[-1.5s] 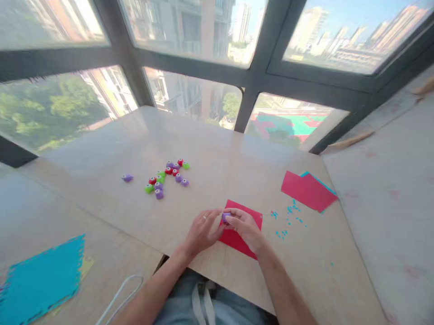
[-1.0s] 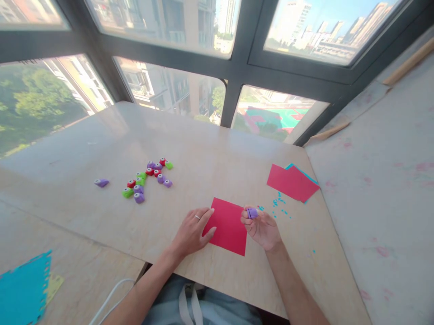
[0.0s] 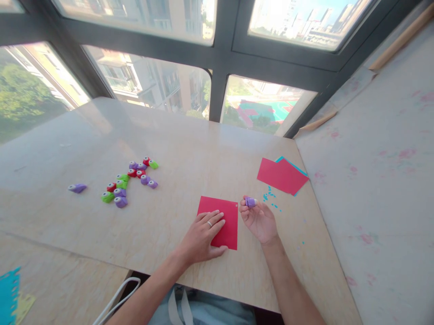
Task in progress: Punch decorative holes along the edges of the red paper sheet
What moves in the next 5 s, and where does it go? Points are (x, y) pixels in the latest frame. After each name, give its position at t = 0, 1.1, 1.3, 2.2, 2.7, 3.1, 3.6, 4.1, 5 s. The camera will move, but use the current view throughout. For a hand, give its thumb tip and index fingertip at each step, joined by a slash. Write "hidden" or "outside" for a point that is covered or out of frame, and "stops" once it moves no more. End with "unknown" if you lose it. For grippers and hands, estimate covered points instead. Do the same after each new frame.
purple craft punch: (250, 202) (238, 209) (238, 208) (241, 205) stops
left hand: (224, 245)/(227, 223) (222, 236)/(223, 219) (222, 235)/(222, 219) (216, 229)/(221, 219) (221, 207)/(217, 195) (220, 203)/(219, 199) (222, 194)/(223, 196) stops
right hand: (256, 203)/(247, 198) (239, 205)/(235, 204) (239, 206)/(236, 203) (241, 206)/(238, 202) (244, 205)/(237, 198) stops

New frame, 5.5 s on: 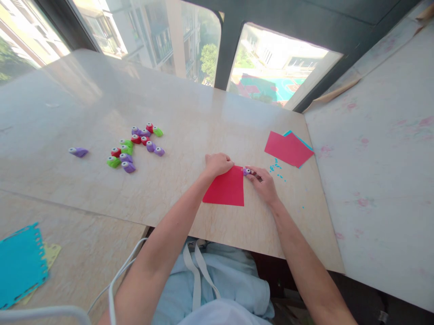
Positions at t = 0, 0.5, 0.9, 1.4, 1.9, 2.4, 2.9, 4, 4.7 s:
left hand: (232, 163)/(228, 169) (233, 161)/(229, 168) (233, 161)/(230, 168) (236, 162)/(234, 168) (234, 162)/(233, 168) (234, 162)/(233, 169) (235, 161)/(233, 168) (236, 164)/(234, 160) (236, 177)/(236, 169)

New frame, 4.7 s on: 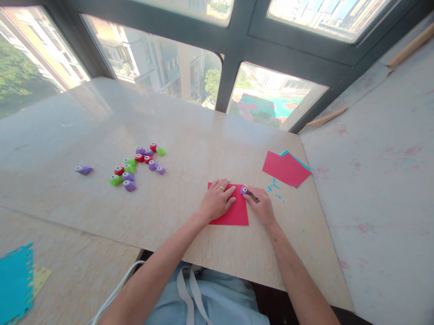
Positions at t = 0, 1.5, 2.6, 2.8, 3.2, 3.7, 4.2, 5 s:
right hand: (245, 194)/(243, 187) (170, 277)/(169, 265) (184, 258)/(185, 247) (183, 263)/(181, 256) (208, 232)/(204, 225) (202, 214)/(198, 216) (205, 252)/(203, 266) (201, 278)/(191, 279)

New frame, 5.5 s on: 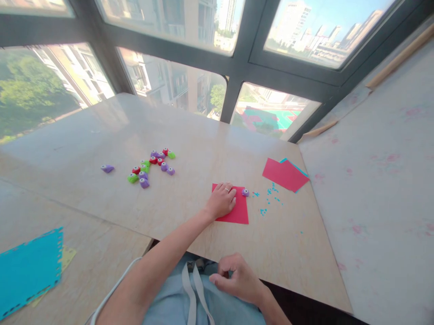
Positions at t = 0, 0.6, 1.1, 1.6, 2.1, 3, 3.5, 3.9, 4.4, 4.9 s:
right hand: (213, 278)/(219, 286) (215, 253)/(216, 231) (183, 312)/(169, 305) (195, 287)/(184, 281) (251, 197)/(249, 192) (248, 197)/(246, 192) (248, 194)/(246, 187) stops

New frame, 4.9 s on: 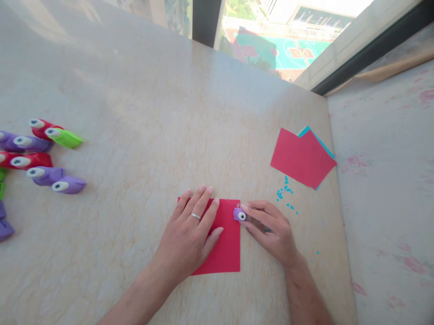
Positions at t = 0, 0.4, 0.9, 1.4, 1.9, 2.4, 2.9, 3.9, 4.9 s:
right hand: (246, 220)/(241, 209) (246, 218)/(241, 205) (246, 217)/(240, 203) (245, 218)/(240, 203) (251, 209)/(251, 201) (241, 214)/(250, 210) (242, 220)/(249, 213) (241, 223)/(246, 215) (238, 220)/(255, 218)

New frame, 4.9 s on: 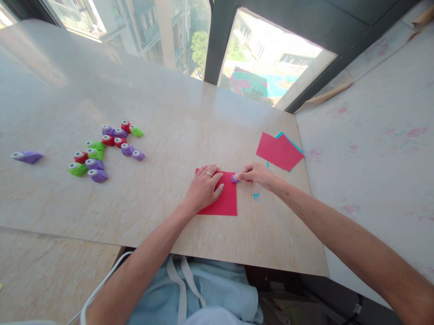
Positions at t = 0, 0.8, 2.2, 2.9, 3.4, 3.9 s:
purple craft punch: (235, 179) (234, 179) (235, 178) (244, 179) (254, 183) (288, 197)
right hand: (234, 178)/(245, 179) (235, 178)/(245, 179) (236, 182)/(237, 173) (244, 183)/(242, 177) (254, 187)/(255, 182) (292, 199)/(296, 207)

